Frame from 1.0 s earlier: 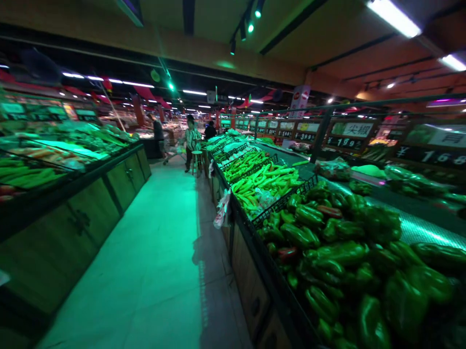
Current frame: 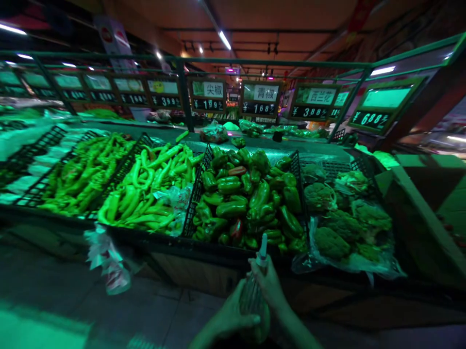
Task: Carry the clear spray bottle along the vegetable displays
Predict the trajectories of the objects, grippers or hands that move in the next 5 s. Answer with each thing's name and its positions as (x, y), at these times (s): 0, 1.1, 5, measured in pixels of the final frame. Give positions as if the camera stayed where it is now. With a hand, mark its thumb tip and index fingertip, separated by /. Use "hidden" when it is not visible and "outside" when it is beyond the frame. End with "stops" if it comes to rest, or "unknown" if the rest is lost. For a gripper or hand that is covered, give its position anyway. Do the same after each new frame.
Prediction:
clear spray bottle: (254, 296) (244, 268) (123, 324)
left hand: (257, 326)/(259, 282) (245, 289)/(244, 254) (100, 342)/(153, 294)
right hand: (253, 259)/(255, 257) (242, 235)/(245, 232) outside

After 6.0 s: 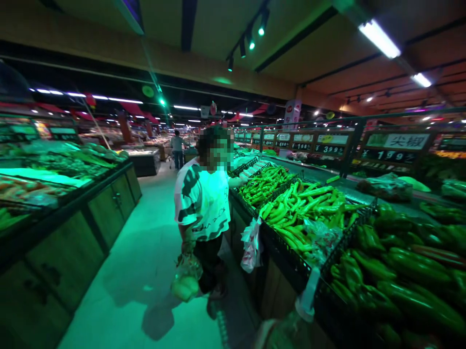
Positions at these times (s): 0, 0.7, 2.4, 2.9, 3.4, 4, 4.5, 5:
clear spray bottle: (278, 262) (269, 206) (283, 229) (261, 209) (264, 226) (255, 218) (265, 212) (271, 217)
right hand: (299, 284)/(297, 266) (269, 200)/(273, 198) (295, 223)/(304, 223) (268, 198)/(277, 198) (276, 212)/(288, 217) (256, 202)/(265, 203) (276, 195)/(278, 199) (277, 202)/(291, 205)

